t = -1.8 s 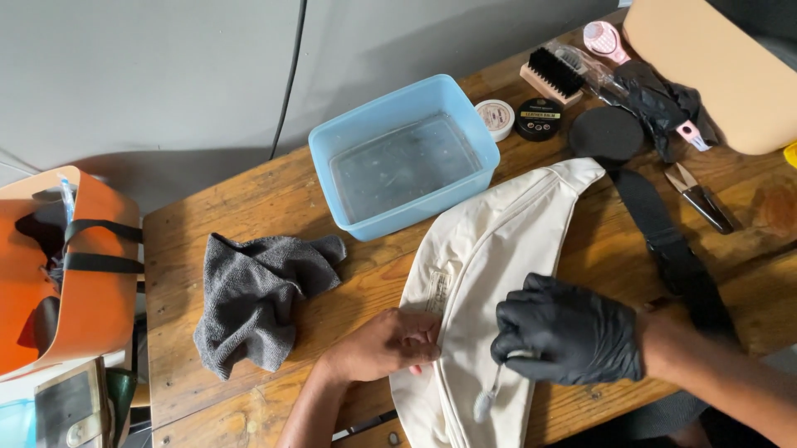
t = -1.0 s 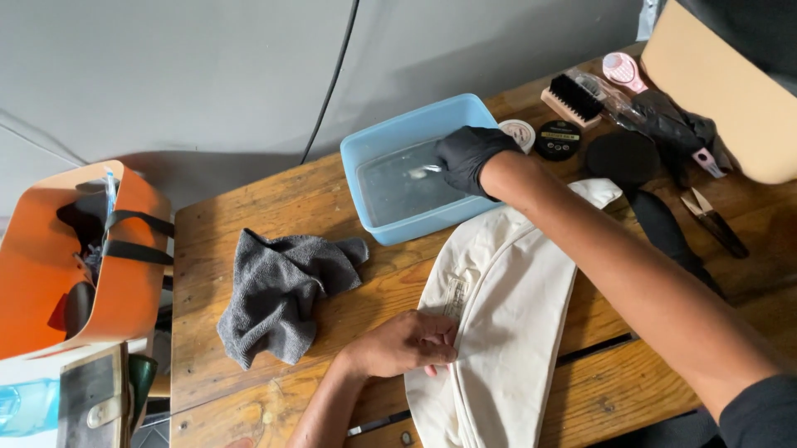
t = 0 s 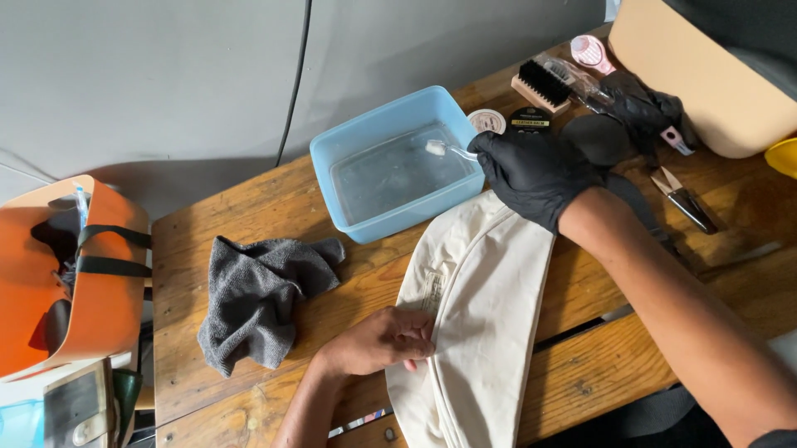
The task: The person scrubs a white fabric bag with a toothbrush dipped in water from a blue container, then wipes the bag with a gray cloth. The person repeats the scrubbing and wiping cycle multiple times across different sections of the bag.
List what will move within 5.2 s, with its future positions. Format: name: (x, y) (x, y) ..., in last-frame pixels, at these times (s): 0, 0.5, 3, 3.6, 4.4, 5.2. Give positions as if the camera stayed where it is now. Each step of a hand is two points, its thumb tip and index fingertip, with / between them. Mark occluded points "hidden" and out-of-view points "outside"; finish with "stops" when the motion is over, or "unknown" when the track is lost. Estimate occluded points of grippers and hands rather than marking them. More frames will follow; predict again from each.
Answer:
clear toothbrush: (457, 151) (502, 412) hidden hidden (394, 147) (507, 371)
white fabric waist bag: (479, 311) (476, 302) (457, 277) (450, 296) (452, 290) (462, 282)
left hand: (432, 354)/(417, 355) (434, 349)/(416, 351) (411, 339)/(398, 339) (408, 348)/(392, 348) (407, 336)/(393, 331) (431, 354)/(409, 366)
right hand: (481, 160)/(474, 153) (546, 417)/(521, 399) (600, 401)/(589, 388) (527, 396)/(513, 384) (402, 147)/(398, 145) (541, 376)/(529, 360)

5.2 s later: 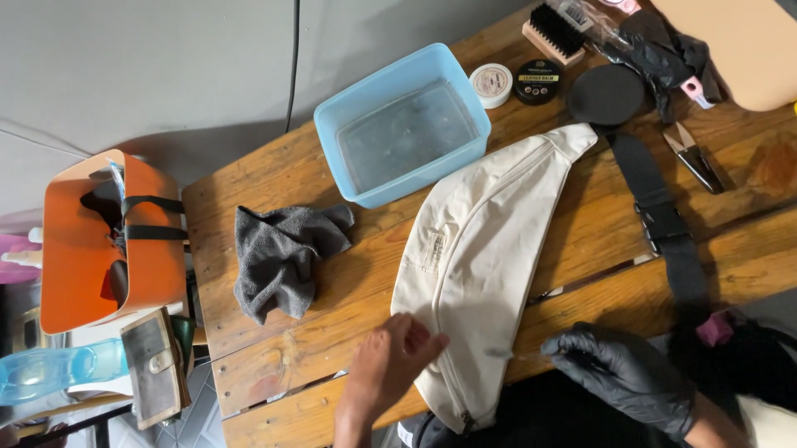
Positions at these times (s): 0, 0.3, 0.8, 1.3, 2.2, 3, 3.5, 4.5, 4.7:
clear toothbrush: (523, 355) (515, 314) (496, 305) (487, 326) (478, 285) (527, 213) (569, 173) (516, 376) (517, 302)
left hand: (444, 340)/(422, 349) (439, 343)/(429, 349) (445, 342)/(438, 350) (449, 340)/(449, 352) (451, 341)/(451, 348) (449, 345)/(458, 346) (446, 344)/(456, 346) (446, 341)/(443, 352) (444, 340)/(445, 349)
right hand: (559, 362)/(546, 345) (549, 326)/(538, 309) (527, 315)/(509, 298) (512, 331)/(498, 321) (514, 279)/(489, 273) (559, 227)/(539, 208) (600, 188)/(592, 166) (539, 368)/(530, 360) (561, 319)/(537, 296)

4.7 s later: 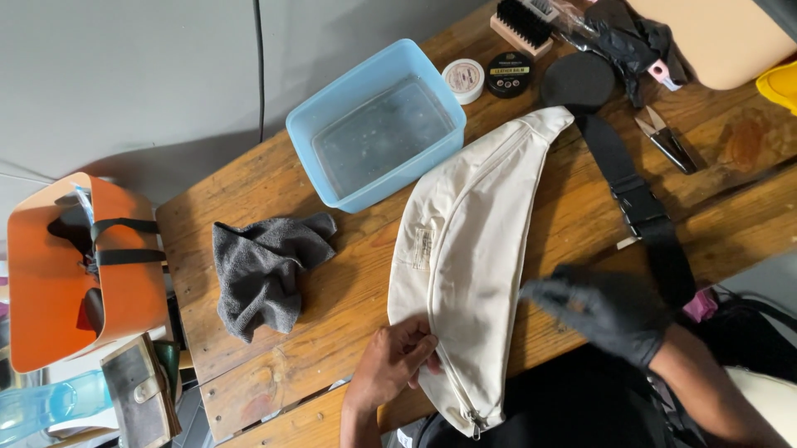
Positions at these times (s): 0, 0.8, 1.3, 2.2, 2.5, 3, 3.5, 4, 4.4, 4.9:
clear toothbrush: (506, 295) (472, 212) (375, 114) (523, 353) (527, 349) (533, 286) (516, 362) (541, 287) (542, 285) (543, 260)
left hand: (435, 340)/(436, 349) (436, 333)/(437, 340) (428, 326)/(426, 340) (435, 339)/(436, 344) stops
right hand: (549, 308)/(525, 288) (497, 232)/(478, 208) (392, 110)/(393, 107) (553, 362)/(544, 349) (556, 360)/(544, 345) (563, 311)/(551, 290) (537, 363)/(535, 362) (575, 304)/(565, 289) (568, 298)/(554, 284) (566, 276)/(550, 267)

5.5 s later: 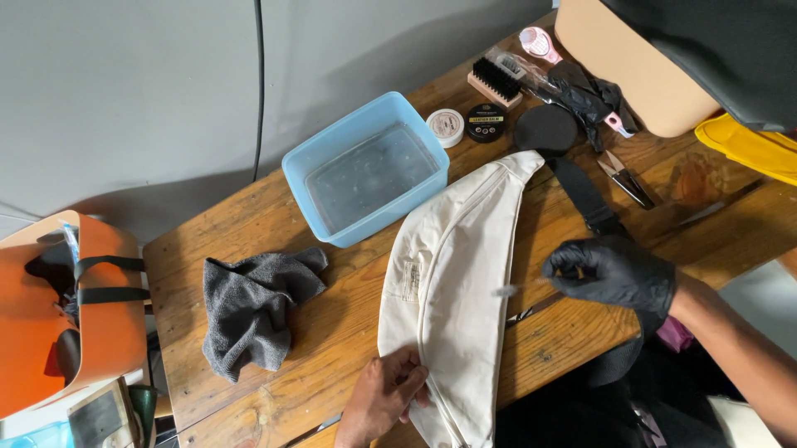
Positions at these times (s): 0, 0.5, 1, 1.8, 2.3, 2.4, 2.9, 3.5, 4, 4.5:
clear toothbrush: (528, 286) (524, 245) (536, 255) (523, 246) (534, 243) (544, 217) (551, 207) (538, 188) (360, 163) (388, 162)
white fabric waist bag: (451, 296) (452, 295) (448, 298) (460, 289) (455, 291) (455, 291) (458, 291) (458, 299) (449, 303) (446, 313)
left hand: (427, 371)/(424, 383) (429, 371)/(432, 380) (425, 366)/(421, 371) (434, 269)/(427, 269) (428, 265)/(426, 269) (428, 266)/(425, 269) (426, 266)/(424, 272) (435, 271)/(428, 272) (430, 268)/(424, 266) (426, 271)/(423, 270)
right hand: (555, 285)/(543, 276) (550, 248)/(542, 236) (568, 255)/(558, 244) (544, 249)/(543, 234) (555, 245)/(554, 230) (567, 230)/(568, 209) (577, 226)/(571, 213) (553, 202)/(547, 176) (360, 160)/(373, 161) (401, 167)/(410, 161)

